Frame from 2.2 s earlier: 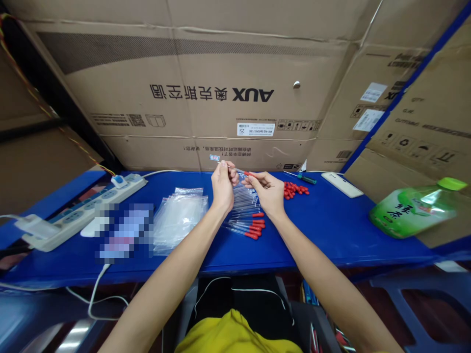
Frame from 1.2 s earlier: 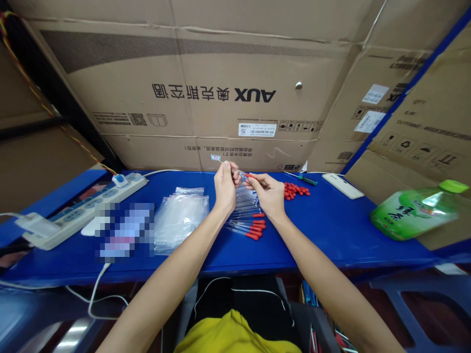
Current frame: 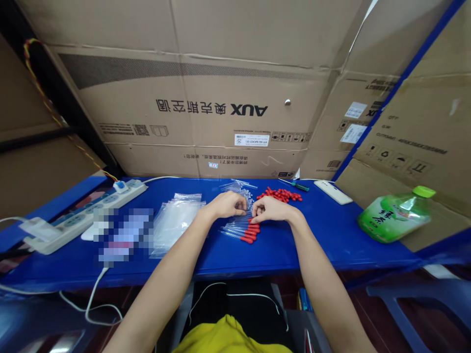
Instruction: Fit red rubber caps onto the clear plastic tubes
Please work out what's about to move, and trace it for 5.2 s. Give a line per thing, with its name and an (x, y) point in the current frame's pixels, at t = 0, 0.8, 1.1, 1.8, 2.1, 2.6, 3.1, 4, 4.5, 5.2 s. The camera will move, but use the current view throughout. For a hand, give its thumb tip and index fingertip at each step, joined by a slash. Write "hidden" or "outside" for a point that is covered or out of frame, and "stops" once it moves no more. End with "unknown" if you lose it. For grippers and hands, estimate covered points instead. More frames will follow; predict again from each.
red rubber cap: hidden hidden hidden hidden hidden hidden (290, 193) (279, 180) (254, 182) (256, 183)
left hand: (244, 214)/(245, 211) (247, 216)/(248, 214) (248, 214)/(247, 213) (251, 215)/(251, 212) (254, 215)/(252, 210) (248, 195)/(251, 194) (251, 191)/(251, 195) (246, 185)/(247, 191) stops
right hand: (252, 223)/(256, 220) (256, 216)/(254, 216) (256, 216)/(255, 216) (260, 215)/(258, 214) (263, 216)/(260, 215) (281, 184)/(284, 186) (290, 194)/(289, 195) (279, 183)/(279, 184) (256, 186)/(256, 184) (253, 185)/(256, 185)

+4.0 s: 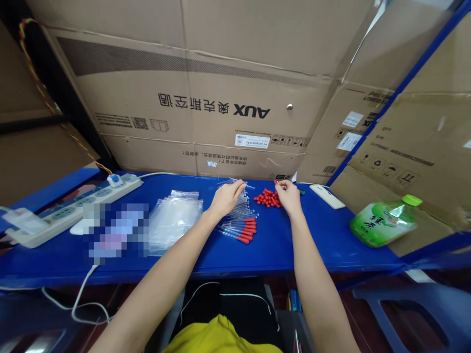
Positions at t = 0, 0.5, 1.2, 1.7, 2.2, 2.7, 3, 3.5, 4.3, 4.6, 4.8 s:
clear plastic tube: (244, 184) (244, 183) (246, 184) (246, 185) (244, 188) (242, 181) (229, 186) (225, 190) stops
red rubber cap: (277, 182) (253, 183) (255, 184) (255, 185) (252, 189) (254, 185) (238, 189) (231, 192) stops
left hand: (245, 186)/(245, 191) (246, 186)/(247, 192) (247, 188)/(247, 194) (247, 190)/(246, 194) (246, 193)/(244, 196) (223, 165)/(234, 177) (209, 166)/(213, 183) (203, 170)/(207, 186) (202, 170)/(205, 185) (205, 170)/(207, 185) (206, 170)/(207, 185)
right hand: (277, 185)/(276, 186) (255, 187)/(254, 185) (252, 186)/(255, 185) (252, 187)/(254, 187) (250, 193)/(251, 190) (251, 187)/(254, 185) (239, 192)/(240, 190) (232, 195)/(235, 194) stops

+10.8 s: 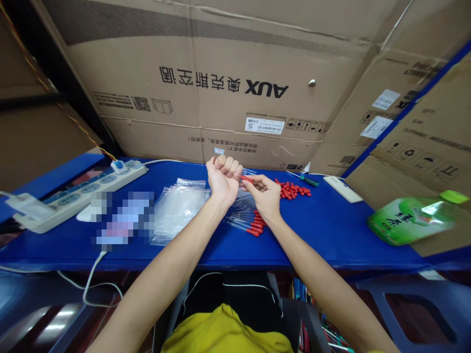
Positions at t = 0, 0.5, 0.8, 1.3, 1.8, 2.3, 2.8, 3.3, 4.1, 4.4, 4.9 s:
clear plastic tube: (236, 176) (236, 176) (236, 176) (236, 176) (241, 171) (247, 205) (247, 208) (248, 207) hidden hidden hidden
red rubber cap: (247, 178) (245, 179) (245, 180) (245, 179) (254, 177) (260, 209) (261, 208) (262, 208) hidden hidden hidden
red rubber cap: hidden hidden hidden hidden hidden hidden hidden hidden (280, 184) (279, 185) (269, 188)
left hand: (216, 153)/(218, 171) (216, 153)/(218, 170) (216, 153)/(218, 170) (219, 154)/(221, 170) (220, 151)/(225, 163) (254, 196)/(253, 197) (255, 205)/(255, 206) (258, 207)/(258, 205) (258, 208)/(258, 206) (255, 206)/(257, 205) (252, 202)/(257, 195)
right hand: (243, 181)/(245, 179) (241, 183)/(243, 180) (242, 183)/(243, 179) (241, 183)/(243, 179) (253, 180)/(252, 177) (258, 210)/(260, 208) (268, 212)/(267, 209) (273, 213)/(270, 211) (283, 185)/(280, 185) (280, 188)/(279, 187) (272, 187)/(271, 187)

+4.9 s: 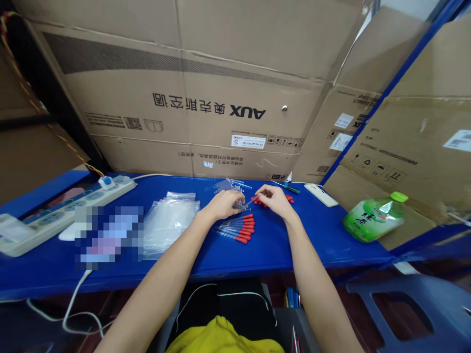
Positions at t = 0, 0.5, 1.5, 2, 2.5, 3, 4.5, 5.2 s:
red rubber cap: (255, 197) (290, 181) (284, 185) (261, 180) (254, 184) (252, 186) stops
left hand: (240, 211)/(244, 205) (243, 193)/(243, 193) (241, 185)/(236, 185) (242, 185)/(239, 185) (245, 185)/(241, 187) (244, 186)/(242, 188) (244, 187)/(244, 189) (246, 188)/(245, 191)
right hand: (258, 196)/(256, 196) (286, 180)/(283, 180) (283, 187)/(283, 186) (261, 184)/(258, 181) (252, 186)/(252, 186) stops

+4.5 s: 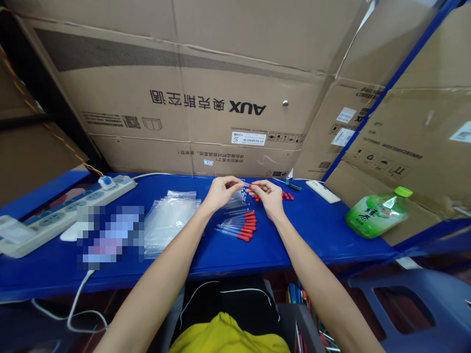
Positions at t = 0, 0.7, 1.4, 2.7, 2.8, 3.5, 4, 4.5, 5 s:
clear plastic tube: (242, 184) (243, 186) (242, 184) (241, 185) (242, 183) (229, 188) (226, 191) stops
red rubber cap: (251, 185) (252, 186) (251, 184) (251, 186) (253, 184) (238, 189) (235, 193) stops
left hand: (245, 185)/(245, 187) (247, 186)/(247, 188) (245, 184)/(245, 186) (247, 185)/(246, 190) (243, 181)/(243, 187) (194, 166)/(208, 183) (194, 170)/(206, 186) (197, 169)/(207, 186) (205, 170)/(209, 185)
right hand: (252, 186)/(253, 185) (253, 185)/(254, 186) (251, 186)/(252, 185) (248, 188)/(249, 185) (250, 186)/(251, 183) (236, 194)/(239, 192) (233, 197)/(235, 197) stops

